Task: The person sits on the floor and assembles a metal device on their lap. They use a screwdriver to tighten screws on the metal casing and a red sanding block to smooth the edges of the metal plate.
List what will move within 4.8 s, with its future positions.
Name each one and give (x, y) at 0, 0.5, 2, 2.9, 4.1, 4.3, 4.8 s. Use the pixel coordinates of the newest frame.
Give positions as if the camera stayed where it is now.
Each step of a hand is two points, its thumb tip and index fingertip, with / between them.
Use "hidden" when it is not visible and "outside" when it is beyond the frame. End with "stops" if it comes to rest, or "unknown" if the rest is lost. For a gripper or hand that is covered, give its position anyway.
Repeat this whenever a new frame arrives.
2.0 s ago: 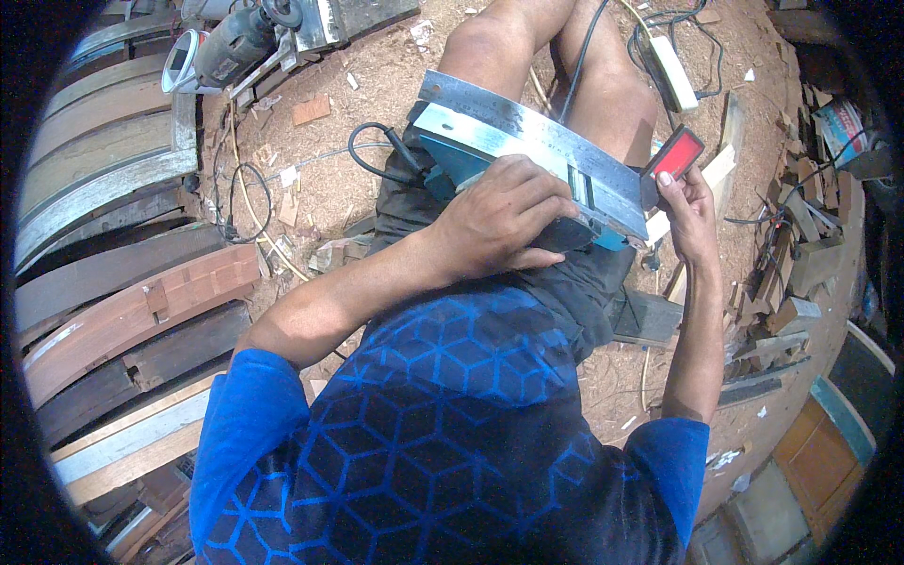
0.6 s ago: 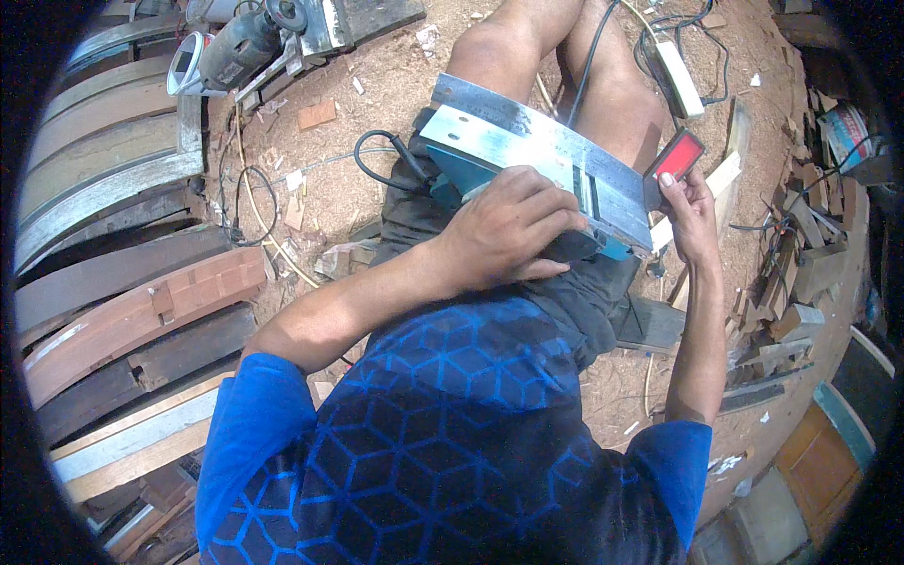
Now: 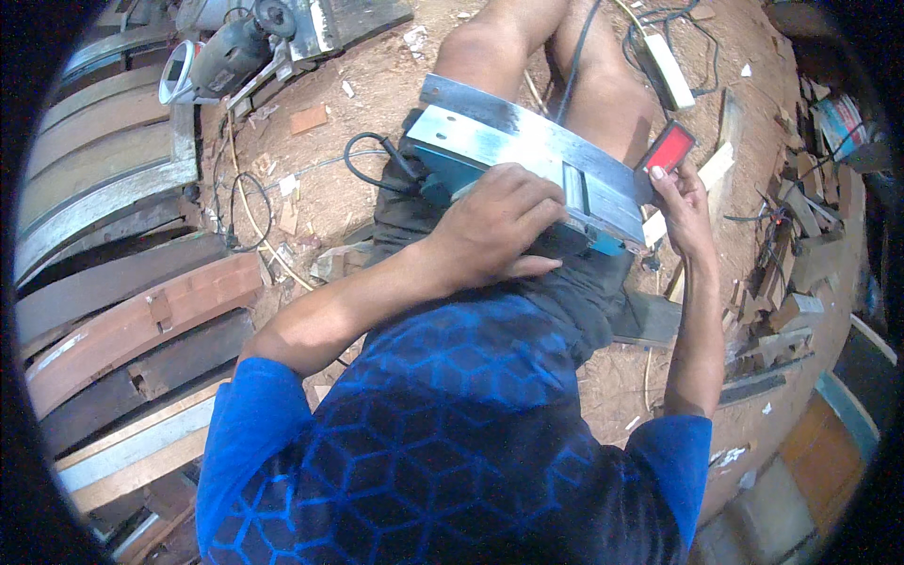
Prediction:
blue electric planer with metal sole: (525, 181) (524, 181) (527, 179) (511, 238) (570, 171) (574, 177) (578, 180)
steel try square with red handle: (576, 147) (576, 150) (576, 146) (664, 166) stops
small black T-handle wrench: hidden hidden hidden hidden (647, 169) (627, 153) (600, 142)
left hand: (551, 263)/(563, 215) (552, 263)/(575, 226) (557, 267)/(562, 219) (534, 173)/(512, 147) (557, 139)/(540, 105) (568, 128)/(543, 109) (571, 141)/(550, 108)
right hand: (653, 171)/(651, 148) (652, 170)/(649, 145) (653, 172)/(652, 150) (619, 284)/(624, 270) (669, 186)/(663, 172) (647, 165)/(636, 154) (614, 153)/(612, 147)

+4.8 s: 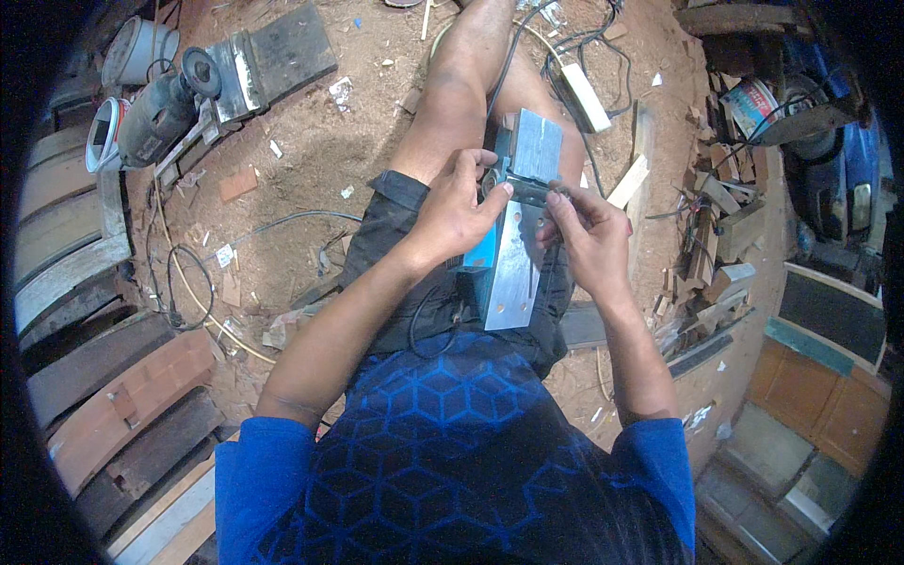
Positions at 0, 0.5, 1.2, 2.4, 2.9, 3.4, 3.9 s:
small black T-handle wrench: (537, 191) (527, 191) (570, 189) (569, 194) (579, 204) (605, 207) (605, 207)
left hand: (505, 188)/(482, 157) (502, 187)/(482, 157) (516, 184)/(479, 148) (513, 187)/(483, 155) (489, 185)/(485, 175) (491, 182)/(481, 175) (489, 193)/(488, 179)
right hand: (550, 198)/(545, 190) (558, 229)/(533, 200) (588, 203)/(584, 189) (585, 209)/(580, 195) (569, 219)/(568, 204) (549, 205)/(551, 193) (539, 200)/(542, 190)

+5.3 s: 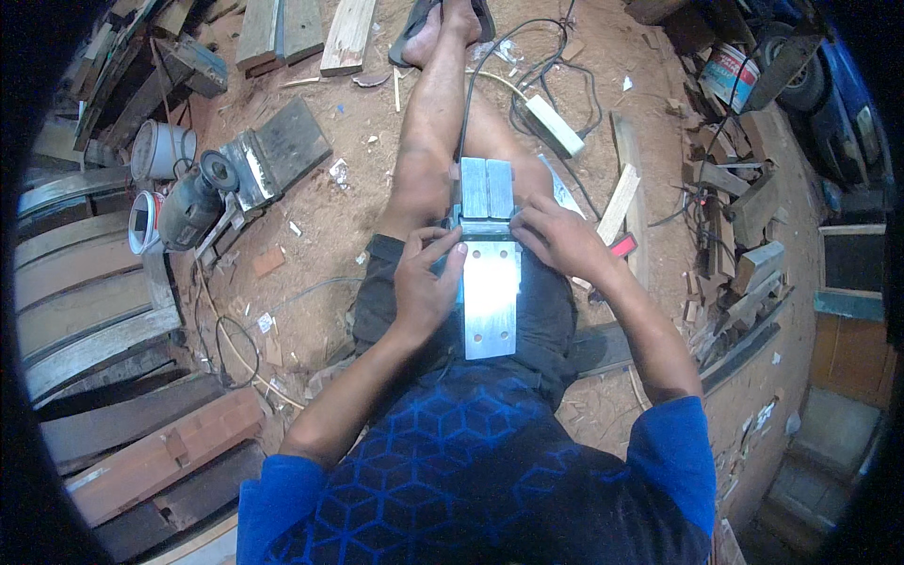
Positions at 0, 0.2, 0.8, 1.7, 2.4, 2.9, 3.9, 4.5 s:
left hand: (461, 251)/(458, 229) (461, 251)/(459, 229) (465, 236)/(458, 225) (466, 245)/(462, 225) (459, 229)/(454, 227) (443, 231)/(438, 227) (441, 236)/(434, 232) (446, 237)/(441, 236)
right hand: (520, 237)/(520, 227) (517, 235)/(518, 225) (518, 234)/(519, 227) (517, 231)/(518, 222) (502, 234)/(502, 223) (486, 229)/(494, 218) (508, 236)/(507, 223) (530, 227)/(523, 219)

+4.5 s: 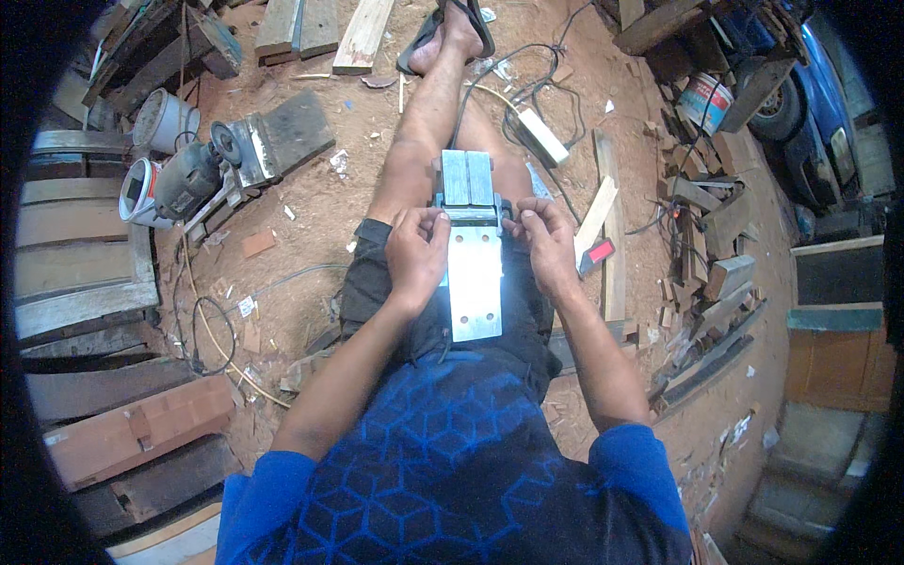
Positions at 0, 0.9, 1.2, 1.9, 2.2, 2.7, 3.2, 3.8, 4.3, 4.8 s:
right hand: (523, 212)/(516, 205) (526, 212)/(518, 207) (526, 212)/(518, 208) (526, 210)/(512, 209) (522, 208)/(516, 208) (498, 206)/(514, 193) (490, 211)/(503, 193) stops

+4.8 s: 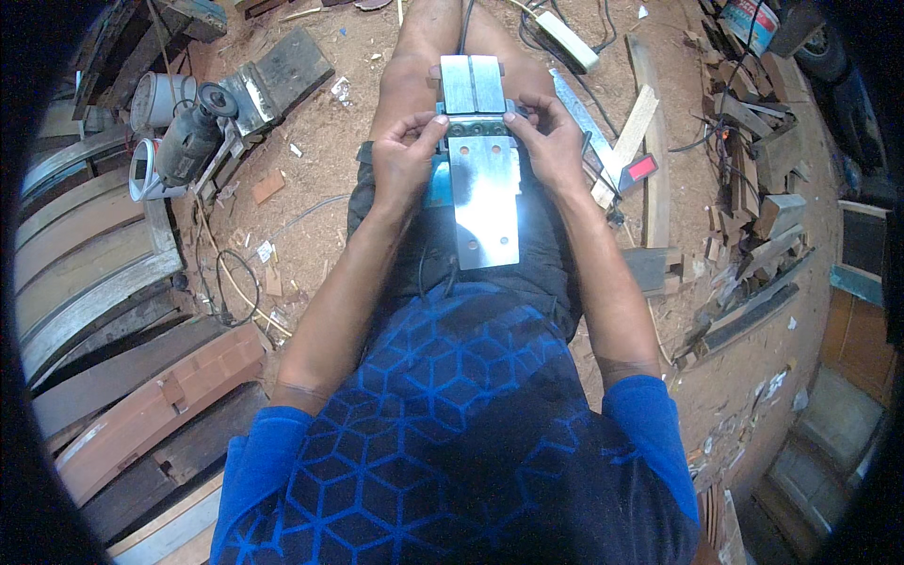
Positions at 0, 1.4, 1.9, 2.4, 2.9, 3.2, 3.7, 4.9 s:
blue electric planer with metal sole: (480, 162) (483, 164) (488, 160) stops
small black T-handle wrench: (589, 151) (585, 151) (633, 113) (535, 109) (502, 116) (498, 121) (504, 121) (458, 128)
left hand: (445, 118)/(438, 121) (472, 128)/(426, 98) (484, 132)/(457, 125) (491, 129)/(460, 122) (496, 130)/(462, 123) (495, 130)/(461, 121) (496, 130)/(460, 112) (471, 134)/(473, 108)
right hand: (506, 117)/(520, 105) (587, 166)/(591, 153) (634, 127)/(639, 111) (571, 125)/(562, 108) (559, 142)/(524, 119) (538, 148)/(519, 128) (541, 147)/(527, 118) (516, 158)/(477, 141)

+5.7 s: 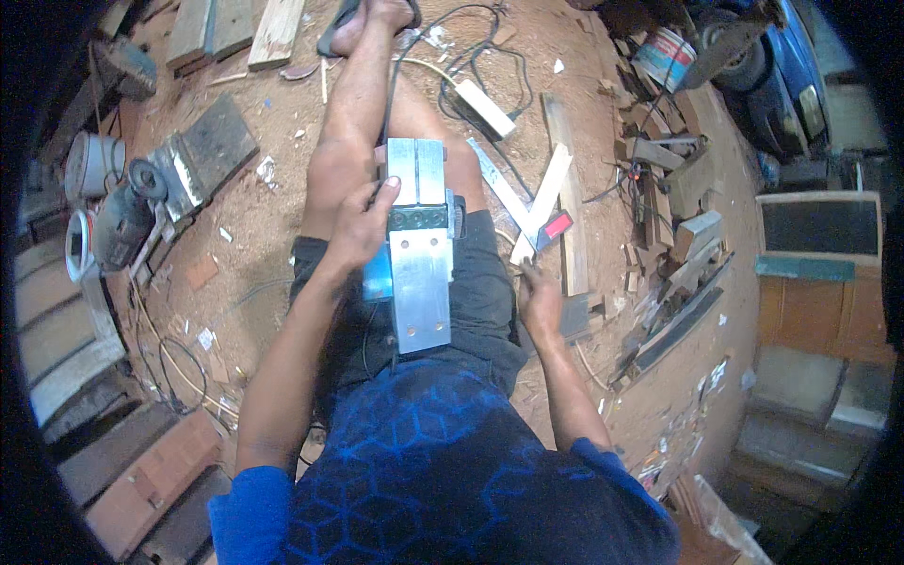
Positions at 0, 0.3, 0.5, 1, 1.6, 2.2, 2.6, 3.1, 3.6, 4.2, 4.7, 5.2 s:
blue electric planer with metal sole: (418, 244) (411, 248) (400, 284) (404, 246) (403, 249) (400, 247) (399, 247) (400, 248) (398, 250) (399, 250) (399, 257) (399, 260)
steel try square with red handle: (510, 199) (510, 199) (504, 197) (517, 198) (453, 177) (428, 209) (427, 209) (425, 211) (425, 212) (425, 212) (426, 224) (422, 229)
left hand: (391, 181)/(401, 195) (451, 182)/(441, 209) (469, 243)/(445, 270) (431, 279)/(433, 237) (440, 311)/(442, 261) (440, 307)/(445, 260) (442, 308)/(446, 260) (444, 310)/(442, 263) stops
right hand: (527, 283)/(523, 264) (524, 275)/(535, 254) (534, 232)/(544, 244) (550, 231)/(556, 229) (530, 197)/(528, 187) (495, 197)/(490, 182) (493, 199)/(488, 188) (493, 202)/(488, 188) (495, 203)/(490, 183) (494, 203)/(490, 186) (511, 213)/(506, 198) (510, 221)/(505, 199)

